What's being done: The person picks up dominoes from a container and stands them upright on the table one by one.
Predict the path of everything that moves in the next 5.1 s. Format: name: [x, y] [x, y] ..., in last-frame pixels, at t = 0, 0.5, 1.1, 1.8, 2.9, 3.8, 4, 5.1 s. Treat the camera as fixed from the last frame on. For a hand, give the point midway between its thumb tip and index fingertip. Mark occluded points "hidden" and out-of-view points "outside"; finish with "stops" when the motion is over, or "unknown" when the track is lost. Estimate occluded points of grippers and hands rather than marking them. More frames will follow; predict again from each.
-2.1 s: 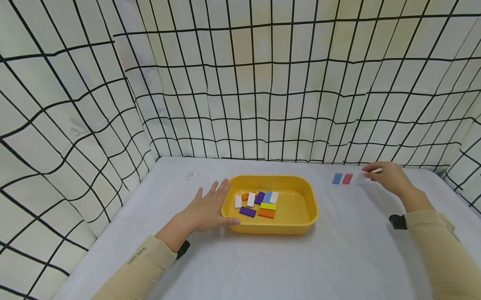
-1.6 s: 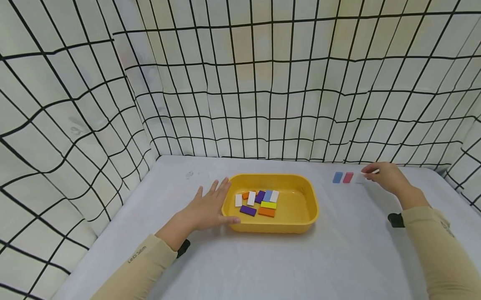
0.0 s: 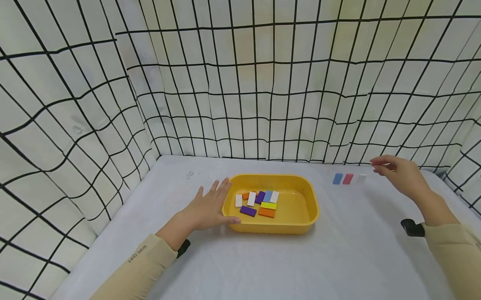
yellow domino: [268, 206] [268, 206] [268, 206] [268, 206] [268, 206] [271, 206] [273, 205] [279, 207]
right hand: [362, 165] [342, 168] [311, 178] [281, 190] [259, 204] [261, 207] [263, 208] [268, 208]

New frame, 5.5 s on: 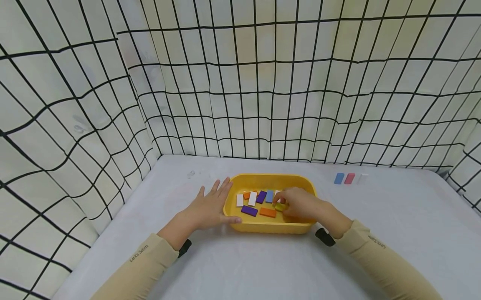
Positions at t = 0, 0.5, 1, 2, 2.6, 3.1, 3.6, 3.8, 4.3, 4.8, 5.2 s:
yellow domino: [280, 207] [283, 201] [290, 195] [307, 184] [325, 178] [332, 179] [339, 182] [341, 184] [343, 189] stops
right hand: [269, 208] [268, 204] [275, 197] [294, 185] [314, 178] [323, 178] [329, 181] [331, 182] [334, 186] [335, 185] [338, 179]

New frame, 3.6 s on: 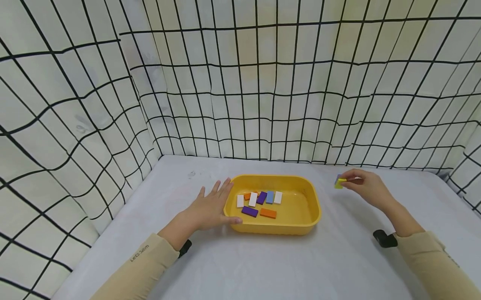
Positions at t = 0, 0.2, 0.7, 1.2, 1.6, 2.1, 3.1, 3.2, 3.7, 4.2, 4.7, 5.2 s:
right hand: [330, 182] [332, 183] [334, 187] [335, 187] [339, 181] [332, 178] [293, 180] [290, 182] [275, 188] [270, 194] [270, 196] [268, 199]

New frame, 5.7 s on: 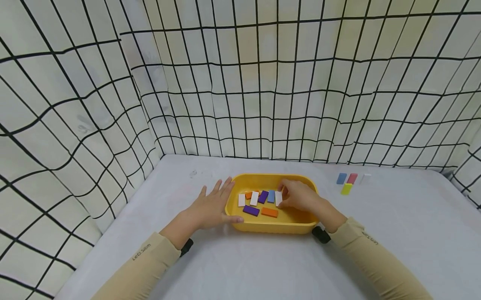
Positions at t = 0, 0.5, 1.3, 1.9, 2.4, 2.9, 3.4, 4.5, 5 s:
white domino: [279, 198] [279, 200] [281, 198] [289, 193] [300, 190] [314, 190] [330, 185] [365, 183] [366, 185]
right hand: [268, 198] [269, 198] [271, 194] [280, 189] [292, 186] [307, 187] [323, 183] [359, 181] [358, 183]

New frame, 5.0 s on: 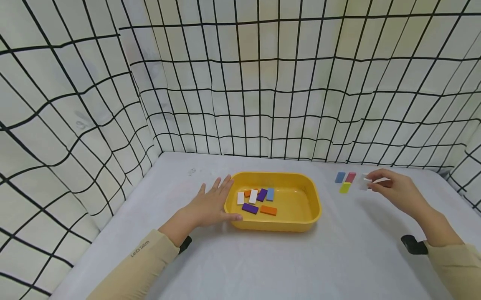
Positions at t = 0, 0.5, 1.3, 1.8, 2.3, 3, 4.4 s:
white domino: [365, 184] [360, 188] stops
right hand: [356, 182] [352, 185] [349, 186] [348, 188] [352, 185] [352, 173] [280, 188]

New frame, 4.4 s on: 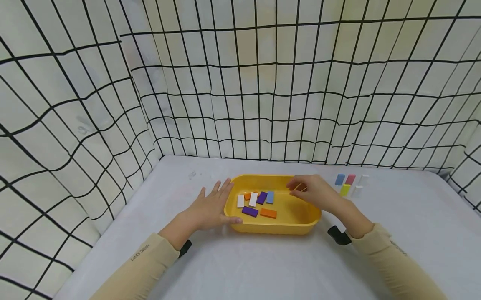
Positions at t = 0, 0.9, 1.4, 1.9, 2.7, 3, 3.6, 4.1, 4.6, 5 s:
orange domino: [268, 213] [268, 213] [268, 213] [267, 213] [269, 212] [270, 206] [278, 198] [286, 194] [301, 188] [313, 186]
right hand: [280, 191] [262, 209] [257, 212] [255, 213] [258, 210] [259, 205] [266, 197] [276, 192] [291, 188] [303, 186]

